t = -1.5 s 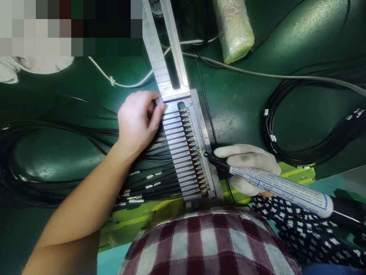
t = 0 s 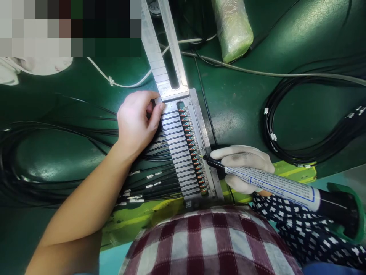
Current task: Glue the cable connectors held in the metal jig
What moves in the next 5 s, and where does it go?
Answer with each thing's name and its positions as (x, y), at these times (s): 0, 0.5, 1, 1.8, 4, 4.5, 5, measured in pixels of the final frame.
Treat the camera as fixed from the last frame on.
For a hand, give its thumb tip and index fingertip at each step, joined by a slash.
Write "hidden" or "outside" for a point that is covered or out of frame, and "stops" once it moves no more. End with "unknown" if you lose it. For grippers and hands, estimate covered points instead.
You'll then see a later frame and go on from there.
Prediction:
glue dispenser syringe: (281, 187) (279, 185) (282, 190) (282, 197) (285, 204) stops
right hand: (224, 174)/(223, 164) (221, 169)/(220, 161) (223, 173)/(222, 163) (223, 177)/(226, 170) (224, 182)/(223, 177) (224, 183)/(225, 179) (225, 183)/(226, 180)

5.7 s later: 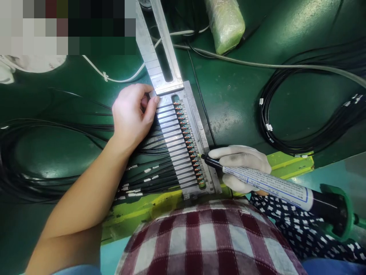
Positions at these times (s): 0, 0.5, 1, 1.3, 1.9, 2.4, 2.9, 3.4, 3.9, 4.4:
glue dispenser syringe: (277, 187) (278, 201) (279, 201) (279, 201) (282, 202) (280, 200) (280, 197) (287, 198) (315, 168) (316, 175)
left hand: (156, 100)/(154, 94) (156, 100)/(153, 93) (155, 100)/(153, 94) (155, 100)/(153, 93) (155, 100)/(153, 94) (156, 101)/(154, 94) (155, 101)/(154, 93) (155, 100)/(152, 94) (159, 113)/(153, 96) (171, 170)/(171, 168)
right hand: (217, 171)/(219, 165) (220, 180)/(220, 175) unknown

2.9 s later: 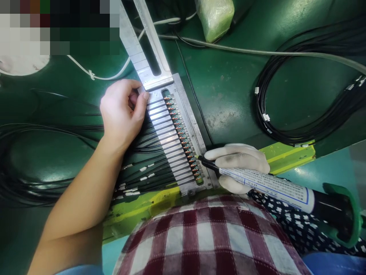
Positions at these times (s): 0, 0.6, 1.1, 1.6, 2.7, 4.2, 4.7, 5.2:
glue dispenser syringe: (277, 189) (284, 189) (314, 156) (315, 164) (256, 215) (242, 203) (245, 201) (246, 192)
left hand: (145, 97)/(143, 89) (145, 96)/(142, 90) (150, 110)/(141, 92) (166, 167)/(167, 165) (153, 187)/(154, 193) (153, 183)/(161, 181) (152, 181)/(157, 186) (155, 181)/(160, 185)
right hand: (216, 170)/(215, 166) (219, 174)/(221, 167) (305, 147)/(279, 138) (300, 152)/(279, 146) (196, 195)/(197, 191) (190, 194)/(192, 188) (192, 196)/(195, 190) (193, 188)/(196, 182)

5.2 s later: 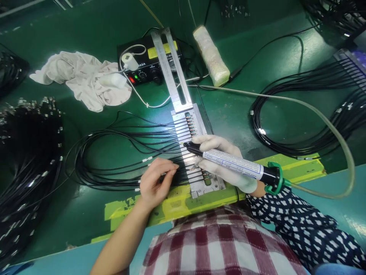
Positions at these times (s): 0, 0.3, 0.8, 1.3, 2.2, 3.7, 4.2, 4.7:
glue dispenser syringe: (234, 163) (236, 162) (237, 163) (238, 168) (263, 135) hidden hidden (355, 52)
black cable with metal connector: (177, 166) (179, 163) (179, 163) (178, 163) (173, 157) (144, 125) (116, 112) (127, 109)
left hand: (174, 170)/(177, 169) (173, 170)/(179, 166) (173, 169)/(179, 165) (174, 170)/(179, 165) (171, 165)/(174, 158) (139, 120)/(140, 120) (114, 104)/(110, 105) (134, 106)/(130, 106)
right hand: (200, 163)/(202, 152) (201, 161)/(204, 150) (202, 162)/(205, 151) (204, 161)/(204, 151) (231, 128)/(232, 112) unknown

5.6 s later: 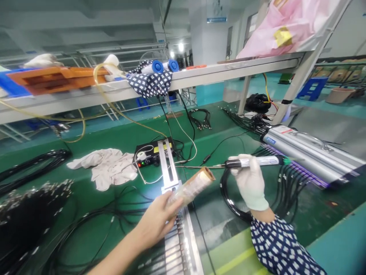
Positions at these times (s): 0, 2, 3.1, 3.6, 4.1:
glue dispenser syringe: (254, 161) (200, 163) stops
plastic-wrapped tube holder: (192, 189) (209, 187) stops
white cloth rag: (109, 167) hidden (100, 173) (97, 174) (95, 175)
black cable with metal connector: hidden (87, 219) (92, 227) stops
left hand: (169, 216)/(181, 201) (85, 206)/(86, 212) (91, 208)/(97, 210) (92, 208)/(96, 213) (87, 208)/(96, 205)

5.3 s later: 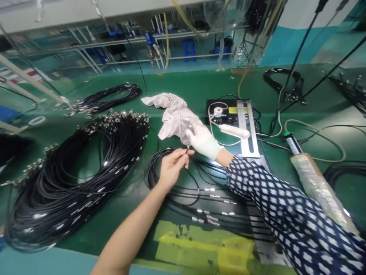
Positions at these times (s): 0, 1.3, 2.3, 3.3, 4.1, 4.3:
white cloth rag: (176, 117) (187, 112) (195, 121) stops
black cable with metal connector: (186, 165) (255, 199) (276, 225) (282, 229) (283, 237) (282, 235)
left hand: (189, 155)/(193, 152) (197, 110)/(191, 112) (269, 229)/(286, 230) (273, 236)/(296, 236) (283, 236)/(284, 244) (281, 233)/(284, 242)
right hand: (187, 131)/(183, 122) (269, 192)/(270, 198) (286, 216)/(289, 228) (286, 221)/(288, 231) (293, 236)/(289, 242) (292, 233)/(290, 240)

